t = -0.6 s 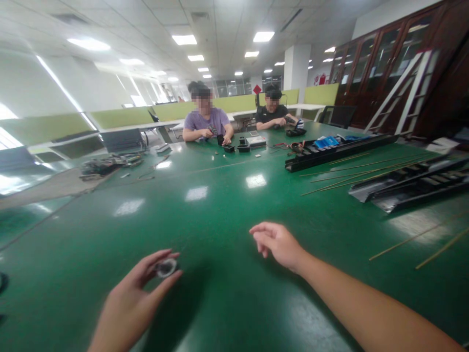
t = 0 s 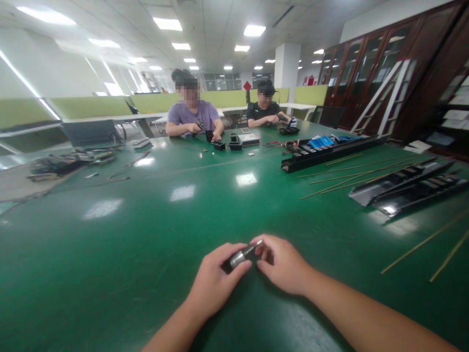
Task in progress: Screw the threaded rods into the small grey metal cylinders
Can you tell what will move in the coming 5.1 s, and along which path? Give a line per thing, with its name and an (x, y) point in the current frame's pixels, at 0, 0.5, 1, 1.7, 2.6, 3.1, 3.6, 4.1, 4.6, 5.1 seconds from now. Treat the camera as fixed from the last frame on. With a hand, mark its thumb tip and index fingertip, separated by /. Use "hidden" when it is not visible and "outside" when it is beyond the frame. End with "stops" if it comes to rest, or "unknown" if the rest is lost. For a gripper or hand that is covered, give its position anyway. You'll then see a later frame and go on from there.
left hand: (247, 262)/(248, 250) (247, 269)/(247, 252) (249, 271)/(248, 257) (248, 269)/(247, 257) (248, 267)/(247, 256) (248, 267)/(247, 257) (248, 267)/(247, 256) (252, 272)/(251, 262) (253, 269)/(252, 260) (250, 267)/(248, 258)
right hand: (260, 263)/(251, 249) (260, 265)/(250, 249) (259, 265)/(251, 256) (257, 265)/(251, 263) stops

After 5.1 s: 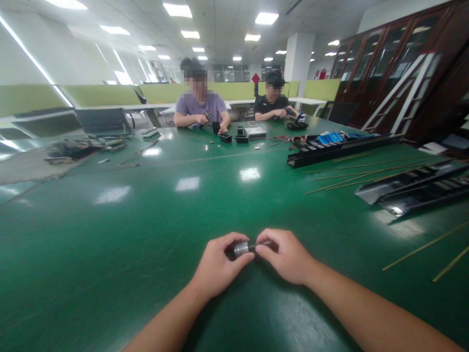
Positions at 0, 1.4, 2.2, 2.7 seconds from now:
grey metal cylinder with threaded rod: (242, 248) (237, 243) (234, 241) (234, 240)
left hand: (253, 254)/(251, 245) (247, 244)/(245, 240) (245, 242)/(242, 238) (244, 241)/(242, 237)

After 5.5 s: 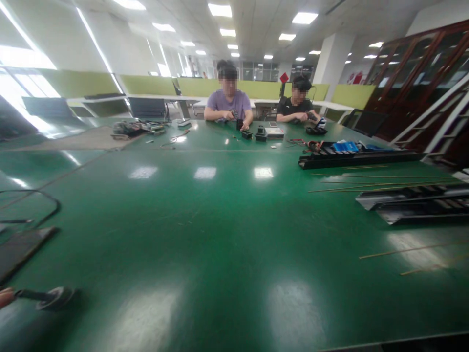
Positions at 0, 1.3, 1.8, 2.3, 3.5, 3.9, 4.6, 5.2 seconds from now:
grey metal cylinder with threaded rod: hidden hidden hidden (189, 230) (240, 221) stops

